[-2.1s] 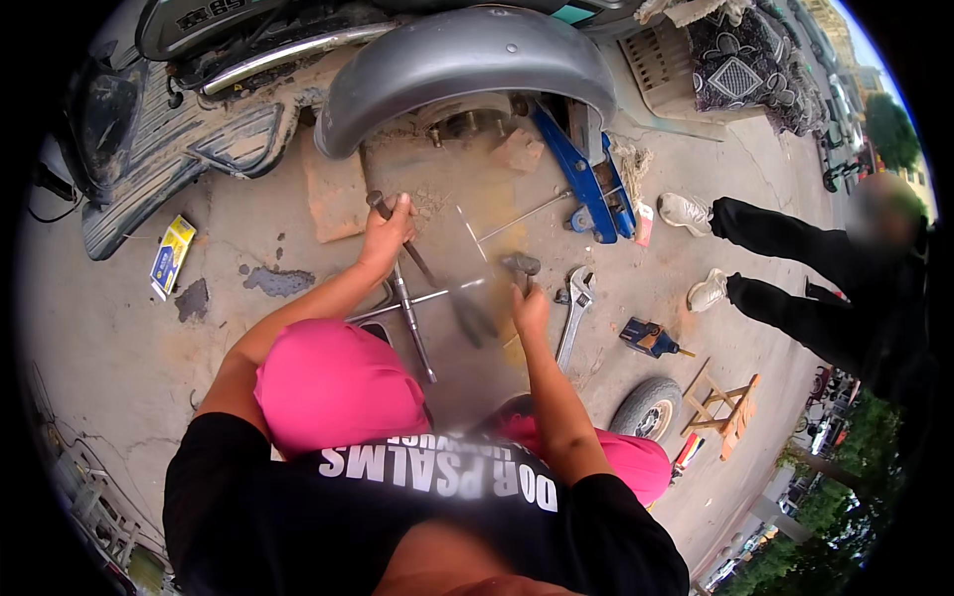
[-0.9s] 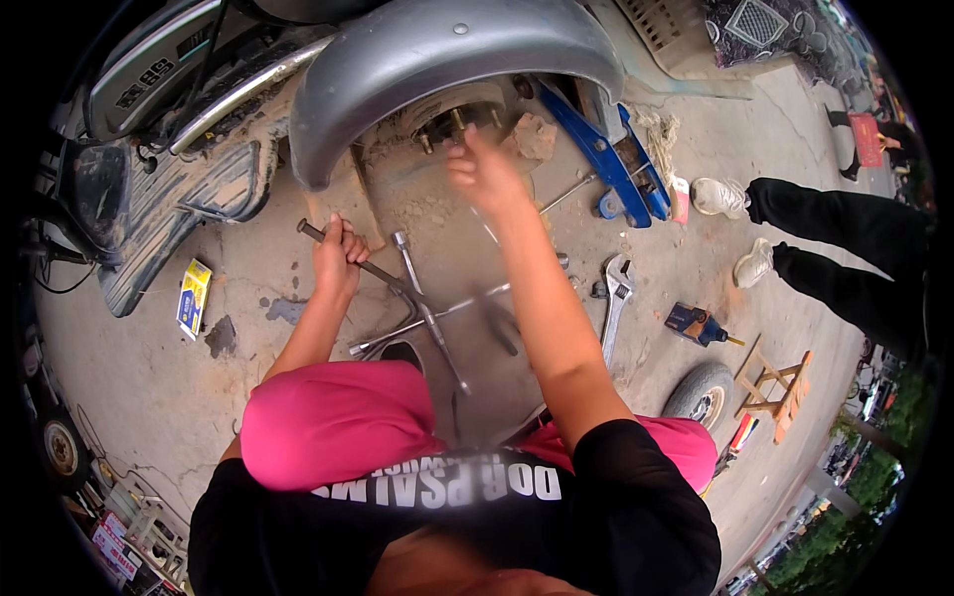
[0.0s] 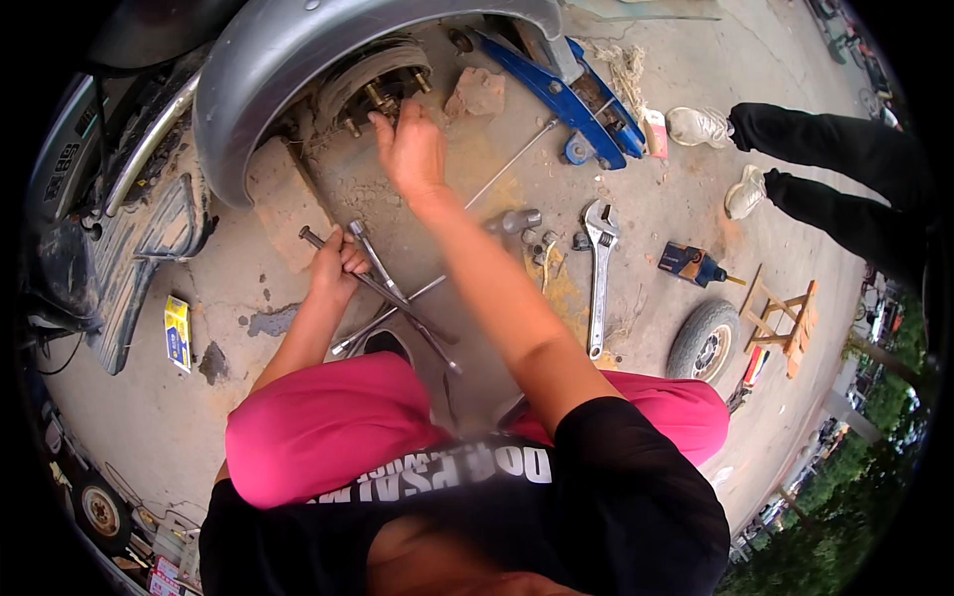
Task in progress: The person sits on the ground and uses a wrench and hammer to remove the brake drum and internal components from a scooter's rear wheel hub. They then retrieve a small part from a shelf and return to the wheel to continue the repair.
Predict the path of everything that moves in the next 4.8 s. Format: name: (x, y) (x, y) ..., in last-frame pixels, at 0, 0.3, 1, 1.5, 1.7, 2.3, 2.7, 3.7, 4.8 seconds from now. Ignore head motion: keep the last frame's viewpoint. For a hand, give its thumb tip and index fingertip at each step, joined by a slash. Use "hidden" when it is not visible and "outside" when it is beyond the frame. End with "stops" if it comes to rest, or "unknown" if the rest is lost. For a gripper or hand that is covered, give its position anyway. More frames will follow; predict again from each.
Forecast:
large silver adjustable wrench: (599, 276) (599, 276) (608, 268) (422, 258) (402, 256) (397, 262) (388, 258) (397, 254) (396, 245)
dark steel chisel rod: (373, 283) (434, 297) (434, 306) (405, 297) stops
left hand: (338, 226)/(349, 239) (411, 241)/(414, 255) (430, 261)/(405, 269) (441, 313)/(440, 306) (418, 316)/(417, 307) (408, 323)/(412, 312) (393, 323)/(406, 296) (404, 318)/(412, 295) (407, 305)/(416, 282)
right hand: (376, 117)/(403, 118) (554, 206)/(575, 202) (599, 233)/(610, 236) (417, 195)/(401, 217) (402, 192)/(381, 216) (400, 192)/(372, 215) (389, 157)/(363, 169) (395, 173)/(381, 176) (389, 145)/(367, 164)

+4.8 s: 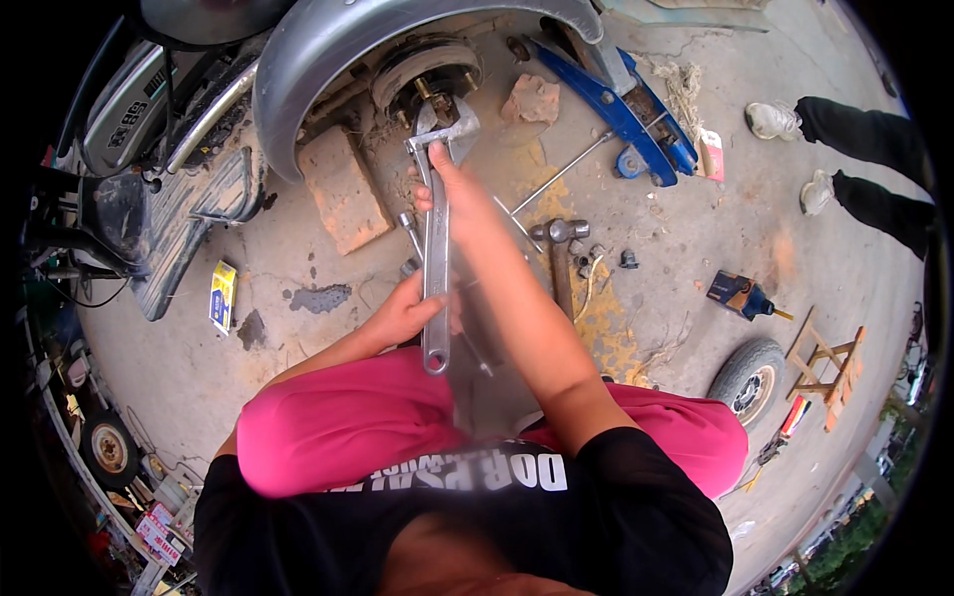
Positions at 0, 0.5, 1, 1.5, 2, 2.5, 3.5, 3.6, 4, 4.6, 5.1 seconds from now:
large silver adjustable wrench: (437, 235) (436, 235) (444, 230) (469, 207) (507, 229) (586, 252) (605, 288) (609, 290) (567, 263) stops
left hand: (443, 299)/(456, 278) (445, 300)/(456, 280) (457, 290)/(463, 279) (491, 287)/(488, 281) (424, 156)/(437, 157) (441, 113)/(473, 112) (443, 196)/(452, 199) (445, 202)/(454, 205) (448, 229)/(457, 232) (422, 195)/(434, 198) (400, 205)/(412, 212)
right hand: (440, 141)/(420, 159) (444, 148)/(426, 160) (440, 149)/(427, 160) (439, 174)/(446, 156) (519, 214)/(532, 183) (616, 260)/(645, 229) (609, 269)/(634, 249) (619, 267)/(642, 247) (630, 272)/(643, 257) (604, 208)/(602, 209) (462, 93)/(441, 112)

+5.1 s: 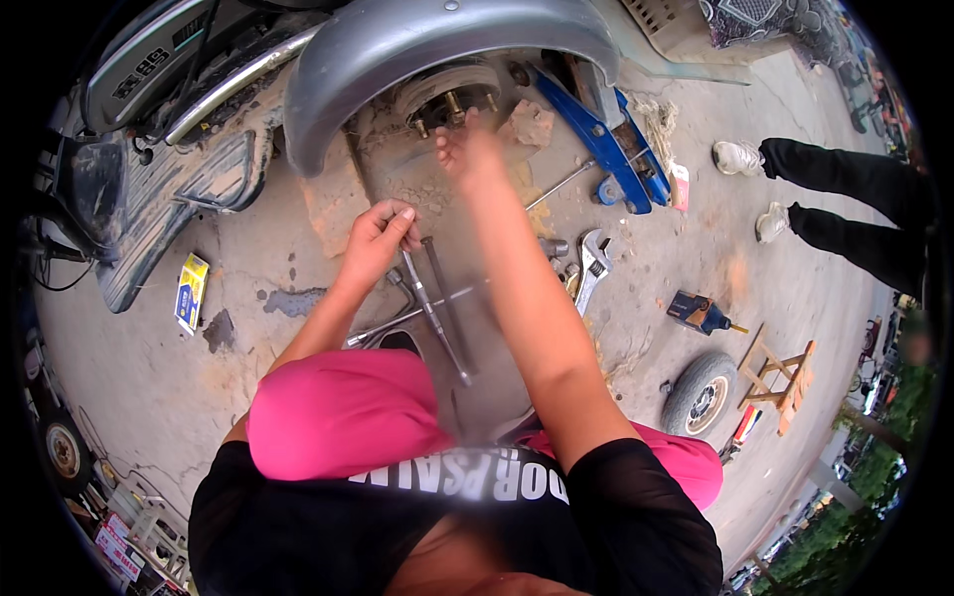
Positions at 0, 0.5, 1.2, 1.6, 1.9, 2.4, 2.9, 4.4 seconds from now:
small metal axle nut: (459, 119) (460, 121) (458, 122) (485, 122) (454, 125) stops
left hand: (408, 211)/(417, 219) (412, 218)/(421, 230) (425, 240)/(428, 234) (100, 388)/(160, 399) (118, 536)/(166, 521) (116, 529)/(164, 518) (102, 496)/(159, 493) (358, 109)/(331, 62)
right hand: (473, 110)/(449, 125) (486, 124)/(461, 134) (475, 119)/(473, 124) (497, 116)/(481, 126) (475, 107)/(456, 125) (473, 110)/(475, 111) (490, 107)/(474, 113) (464, 115)/(473, 119)

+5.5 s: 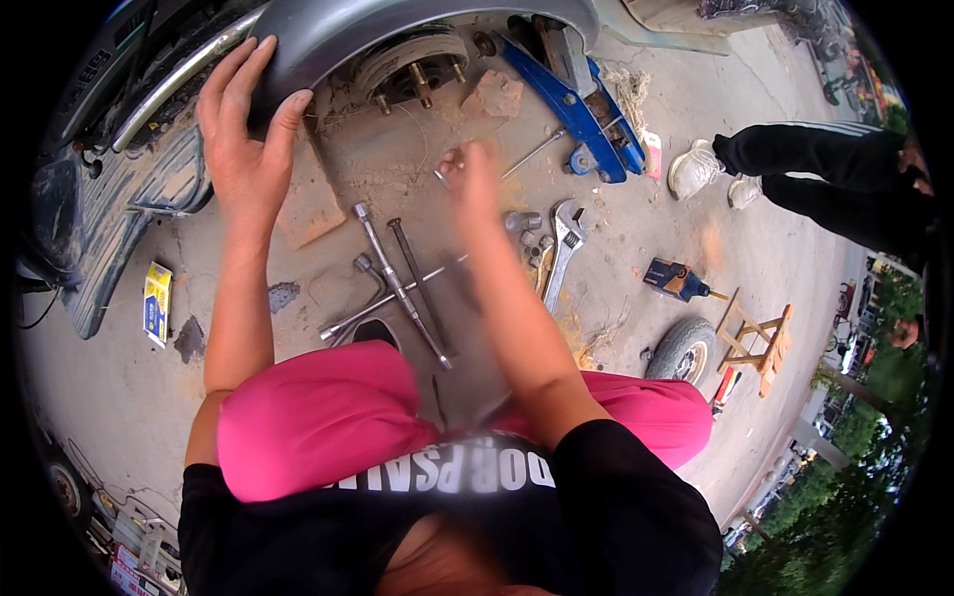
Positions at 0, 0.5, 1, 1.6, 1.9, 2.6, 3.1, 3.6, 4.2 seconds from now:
small metal axle nut: (452, 161) (597, 259) hidden hidden hidden (601, 258) (601, 258) (601, 258) (582, 209)
left hand: (307, 90)/(278, 40) (325, 142)/(319, 115) (355, 71)/(369, 78) (366, 55)/(386, 59) (371, 56)/(380, 63) (362, 131)/(375, 142) (369, 241)/(366, 233) (369, 270)/(370, 258) (380, 245)/(373, 242)
right hand: (473, 142)/(470, 142) (581, 257)/(597, 253) (481, 63)/(485, 67) (438, 34)/(441, 53) (441, 35)/(444, 53) (514, 144)/(504, 148) (466, 244)/(466, 238) (552, 240)/(555, 233) (576, 209)/(577, 199)

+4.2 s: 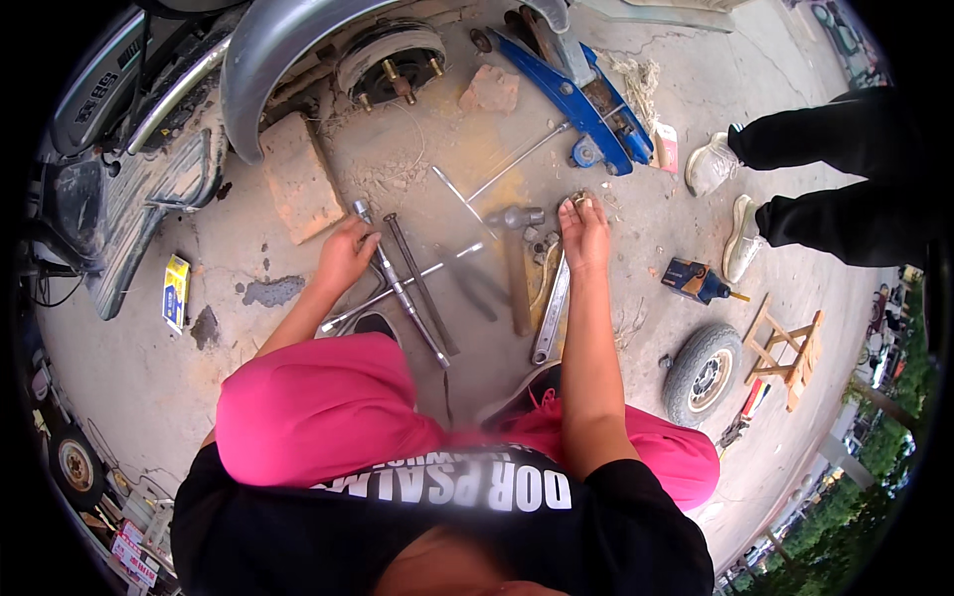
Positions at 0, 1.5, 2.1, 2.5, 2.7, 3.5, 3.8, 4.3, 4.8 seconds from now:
small metal axle nut: (581, 200) (404, 88) (399, 94) (404, 90) (403, 91) (398, 91) (388, 90) (403, 93) (394, 91)
left hand: (378, 241)/(373, 238) (427, 283)/(427, 280) stops
right hand: (580, 201)/(581, 192) (420, 86)/(414, 111) (403, 95)/(421, 96) (407, 99)/(434, 91) (406, 99)/(433, 95) (412, 102)/(434, 96) (408, 92)/(420, 103) (440, 90)/(414, 111) (408, 90)/(420, 91)

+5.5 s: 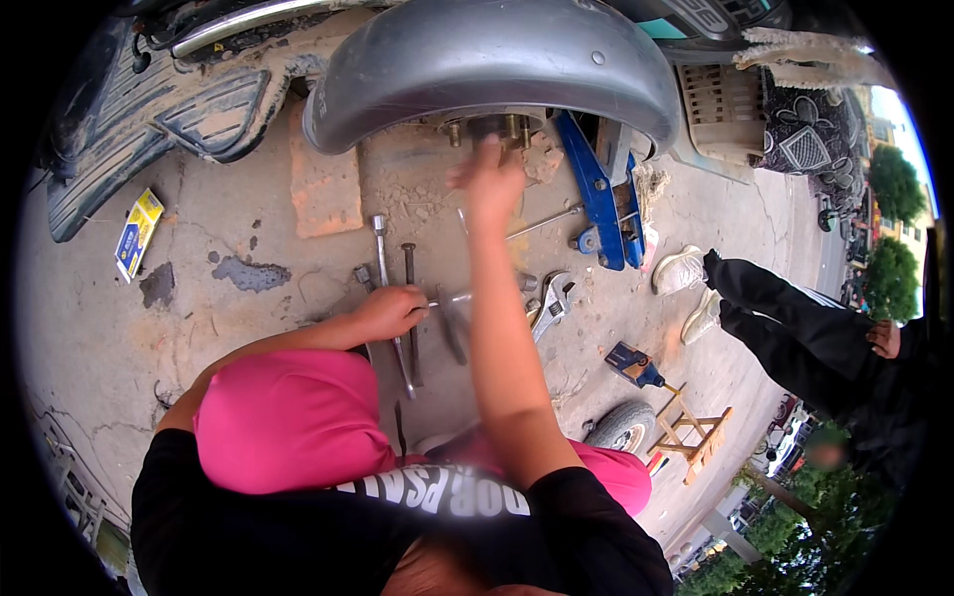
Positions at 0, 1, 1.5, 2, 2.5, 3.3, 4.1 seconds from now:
right hand: (494, 136)/(479, 150) (464, 155)/(485, 147) (477, 172)/(498, 148) (472, 164)/(497, 150) (473, 161)/(511, 143) (467, 164)/(499, 144) (473, 156)/(495, 147)

